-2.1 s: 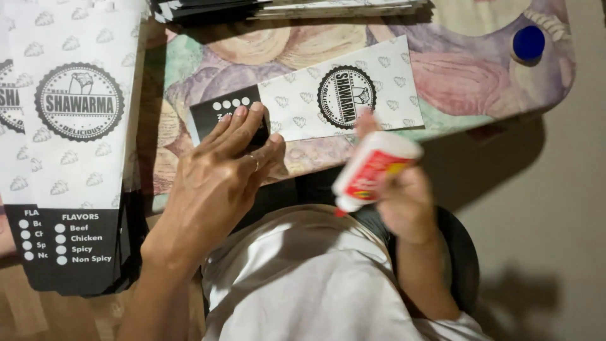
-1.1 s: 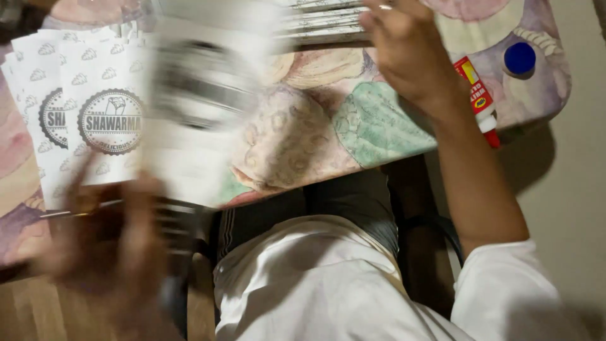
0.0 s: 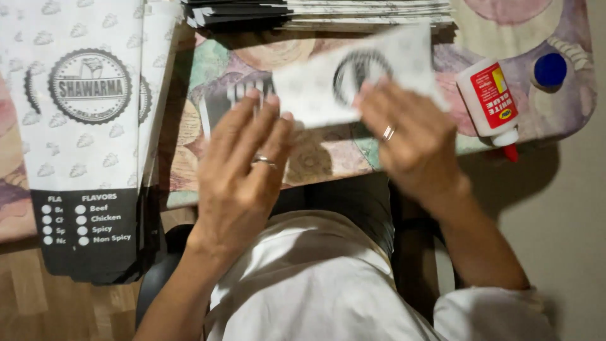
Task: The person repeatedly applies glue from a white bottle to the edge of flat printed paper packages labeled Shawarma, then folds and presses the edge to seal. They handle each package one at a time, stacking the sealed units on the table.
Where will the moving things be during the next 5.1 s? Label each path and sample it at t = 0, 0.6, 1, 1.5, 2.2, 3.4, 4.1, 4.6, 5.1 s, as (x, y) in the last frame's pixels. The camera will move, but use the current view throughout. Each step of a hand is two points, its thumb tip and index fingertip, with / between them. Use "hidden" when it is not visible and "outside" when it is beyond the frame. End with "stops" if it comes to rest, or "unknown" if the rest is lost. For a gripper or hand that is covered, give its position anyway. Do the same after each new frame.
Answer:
white glue bottle with red label: (491, 102) (495, 101) (547, 101) (503, 136) (474, 130) (364, 178) (501, 98) (509, 98) (509, 98)
black and white Shawarma paper package: (322, 87) (327, 105) (326, 103) (324, 102) (326, 106) (322, 107) (322, 158) (90, 120) (81, 122)
black and white Shawarma paper package: hidden hidden hidden hidden hidden hidden outside (324, 4) (337, 112)
left hand: (302, 139)/(288, 117) (293, 142)/(296, 131) (287, 150)/(294, 133) (270, 126)/(275, 116) (271, 91)/(268, 98) (299, 163)/(309, 125) (291, 204)/(302, 179) (42, 158)/(21, 158) (297, 146)/(309, 121)
right hand: (391, 103)/(361, 98) (489, 104)/(512, 78) (517, 115)/(557, 103) (486, 149)/(570, 144) (460, 139)/(527, 125) (366, 185)/(359, 131) (493, 78)/(531, 43) (398, 18)/(368, 3) (492, 104)/(472, 99)

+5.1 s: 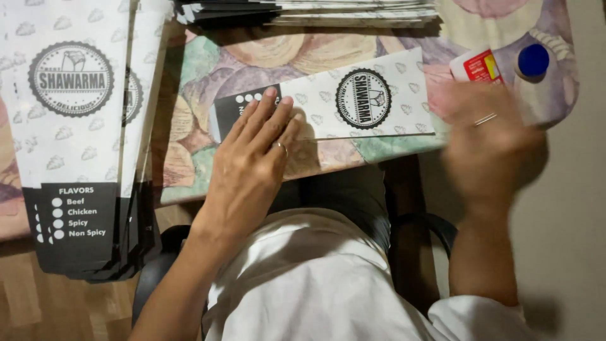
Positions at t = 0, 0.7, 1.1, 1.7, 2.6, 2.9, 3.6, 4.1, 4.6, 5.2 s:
white glue bottle with red label: (481, 76) (564, 124) (472, 128) (412, 130) (330, 165) (436, 157) (475, 95) (475, 95) (475, 95) (553, 97)
black and white Shawarma paper package: (324, 104) (332, 103) (333, 102) (324, 98) (322, 104) (328, 105) (157, 102) (36, 141) (47, 141) (47, 141)
black and white Shawarma paper package: hidden hidden hidden hidden hidden hidden hidden (307, 69) (307, 105) (310, 102)
left hand: (288, 141)/(299, 116) (301, 131)/(304, 124) (284, 93)/(278, 99) (281, 76)/(267, 86) (302, 145)/(297, 136) (312, 184)/(313, 125) (89, 189)/(68, 178) (85, 165)/(67, 156) (283, 140)/(289, 123) (284, 131)/(285, 116)
right hand: (475, 96)/(456, 92) (544, 132)/(598, 133) (450, 134)/(507, 113) (405, 141)/(461, 136) (330, 179)/(329, 125) (429, 169)/(436, 136) (427, 15)/(426, 17) (401, 93)/(358, 82) (395, 122)/(383, 125) (528, 102)/(582, 85)

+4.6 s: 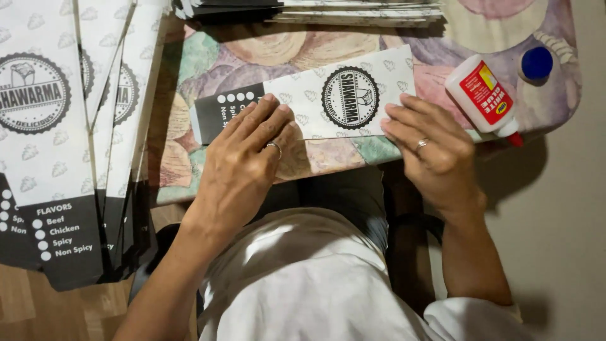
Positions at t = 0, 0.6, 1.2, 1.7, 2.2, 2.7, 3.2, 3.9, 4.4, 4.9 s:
white glue bottle with red label: (484, 97) (561, 99) (565, 120) (453, 127) (500, 129) (339, 134) (305, 128) (482, 155) (485, 133) (489, 106)
black and white Shawarma paper package: (311, 104) (312, 101) (310, 101) (316, 103) (312, 104) (311, 96) (315, 91) (309, 108) (274, 130) (49, 137)
left hand: (286, 140)/(293, 123) (286, 131)/(288, 116) (280, 116)/(283, 117) (277, 96)/(271, 106) (271, 85)/(262, 98) (270, 82)/(258, 90) (277, 83)/(265, 87) (299, 192)/(293, 127) (192, 182)/(181, 160) (35, 176)/(7, 173)
right hand: (400, 122)/(388, 125) (535, 104)/(590, 88) (573, 134)/outside (443, 140)/(513, 118) (485, 135)/(529, 131) (337, 145)/(381, 129) (315, 146)/(352, 127) (488, 156)/(496, 129) (450, 39)/(450, 14) (404, 57)/(367, 57)

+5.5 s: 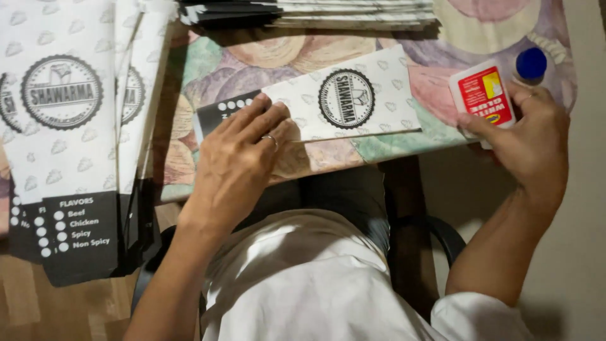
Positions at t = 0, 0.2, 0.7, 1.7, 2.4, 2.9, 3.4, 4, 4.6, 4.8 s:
white glue bottle with red label: (483, 99) (524, 105) (430, 118) (296, 132) (345, 170) (487, 115) (485, 100) (485, 100) (484, 110) (536, 114)
black and white Shawarma paper package: (309, 107) (310, 105) (316, 103) (306, 95) (308, 109) (309, 118) (190, 97) (81, 126) stops
left hand: (286, 141)/(291, 122) (285, 135)/(290, 129) (270, 94)/(260, 109) (260, 85)/(236, 102) (286, 162)/(293, 129) (300, 176)/(296, 147) (136, 153)/(105, 152) (213, 146)/(212, 122) (286, 141)/(294, 123) (283, 146)/(296, 125)
right hand: (466, 118)/(497, 88) (502, 116)/(547, 97) (423, 127)/(465, 110) (300, 148)/(335, 124) (348, 176)/(344, 129) (485, 109)/(499, 94) (383, 15)/outside (401, 127)/(369, 122) (467, 119)/(502, 98) (512, 121)/(578, 95)

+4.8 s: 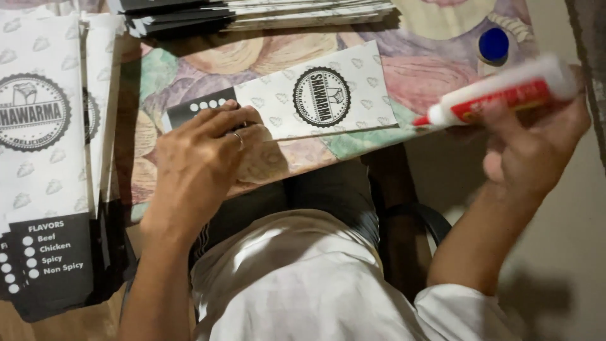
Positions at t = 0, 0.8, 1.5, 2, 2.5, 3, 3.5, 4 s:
white glue bottle with red label: (498, 95) (469, 112) (256, 135) (285, 151) (432, 152) (446, 67) (460, 64) (460, 64)
black and white Shawarma paper package: (284, 104) (284, 105) (280, 94) (274, 105) (278, 104) (280, 140) (9, 156) outside
black and white Shawarma paper package: hidden hidden hidden hidden hidden outside outside (287, 88)
left hand: (254, 152)/(263, 129) (229, 89)/(224, 104) (231, 89)/(214, 100) (231, 127)/(244, 117) (269, 178)/(260, 124) (237, 193)/(239, 179) (12, 217)/outside (276, 141)/(282, 129)
right hand: (478, 104)/(538, 73) (457, 113)/(504, 116) (249, 149)/(290, 118) (288, 165)/(284, 116) (443, 149)/(442, 113) (434, 35)/(452, 4) (335, 29)/(313, 22) (371, 114)/(358, 116)

